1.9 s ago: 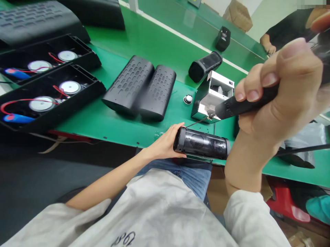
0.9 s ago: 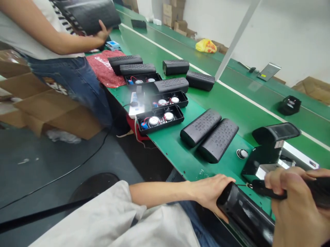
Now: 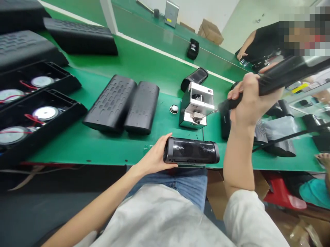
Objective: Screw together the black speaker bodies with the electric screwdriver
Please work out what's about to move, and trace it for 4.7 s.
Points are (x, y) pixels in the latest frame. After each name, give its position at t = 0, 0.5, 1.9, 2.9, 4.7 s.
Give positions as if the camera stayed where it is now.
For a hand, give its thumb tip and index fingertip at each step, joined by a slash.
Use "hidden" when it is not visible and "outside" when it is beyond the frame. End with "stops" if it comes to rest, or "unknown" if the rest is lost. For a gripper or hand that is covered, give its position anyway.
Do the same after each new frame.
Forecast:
black electric screwdriver: (276, 78) (255, 79) (223, 98) (257, 76) (241, 130)
right hand: (250, 68)/(261, 73) (231, 73)/(243, 73) (192, 106)/(203, 103) (234, 69)/(248, 72) (229, 121)/(246, 113)

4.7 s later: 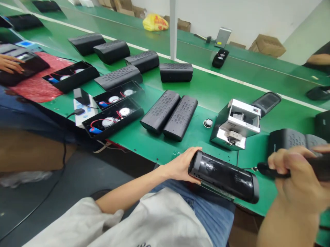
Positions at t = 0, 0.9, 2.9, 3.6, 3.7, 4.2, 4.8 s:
black electric screwdriver: (304, 168) outside hidden outside outside hidden hidden
black speaker body: (224, 176) (220, 171) (210, 166) (218, 171) (219, 171) (223, 174) (213, 171)
left hand: (200, 186)/(204, 148) (201, 180)/(203, 145) (198, 166)/(199, 138) (198, 177)/(201, 142) (198, 177)/(201, 142) (202, 183)/(207, 147) (201, 183)/(205, 145)
right hand: (282, 150)/(316, 146) (307, 84)/(320, 88) unknown

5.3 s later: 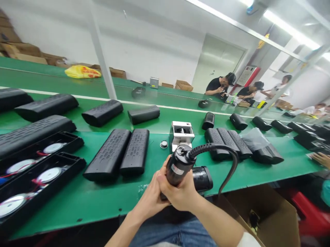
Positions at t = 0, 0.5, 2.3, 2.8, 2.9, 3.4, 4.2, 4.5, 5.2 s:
black electric screwdriver: (178, 168) (187, 154) (221, 160) (227, 155) (228, 154) (232, 150) (205, 111) (205, 108) (253, 142)
black speaker body: (192, 181) hidden (187, 180) (197, 172) (199, 170) (180, 182) (188, 180) stops
right hand: (154, 178)/(164, 174) (157, 180)/(173, 156) (200, 159)/(203, 153) unknown

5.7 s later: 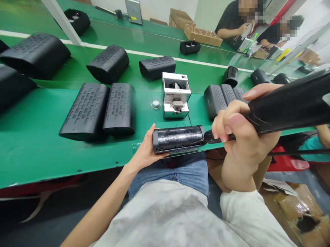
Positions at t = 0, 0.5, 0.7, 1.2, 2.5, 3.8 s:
black electric screwdriver: (278, 110) (247, 55) (242, 45) (221, 42) hidden (242, 114)

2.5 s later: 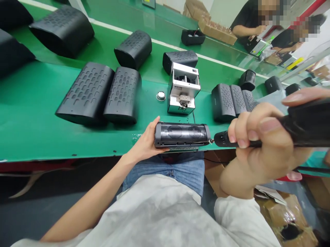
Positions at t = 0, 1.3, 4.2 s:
black electric screwdriver: hidden (268, 114) (311, 121)
black speaker body: (183, 135) (183, 136) (174, 133)
left hand: (168, 149)/(158, 117) (167, 150)/(160, 118) (162, 140)/(161, 117)

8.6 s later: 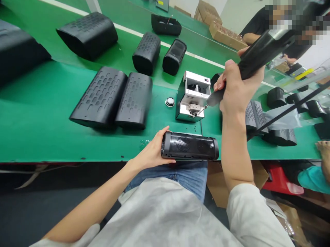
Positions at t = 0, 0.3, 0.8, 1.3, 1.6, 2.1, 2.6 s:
black electric screwdriver: (253, 60) (245, 75) (212, 65) (193, 90) (199, 88) (287, 57) (251, 58)
left hand: (175, 162)/(169, 126) (176, 163)/(170, 127) (177, 165)/(172, 130) (177, 168)/(173, 133) (177, 166)/(172, 132) (174, 160)/(169, 129) (174, 161)/(170, 129)
right hand: (227, 55)/(242, 56) (238, 55)/(252, 40) (177, 72)/(194, 57) (159, 104)/(174, 100) (158, 98)/(173, 96) (255, 49)/(278, 41) (224, 58)/(240, 59)

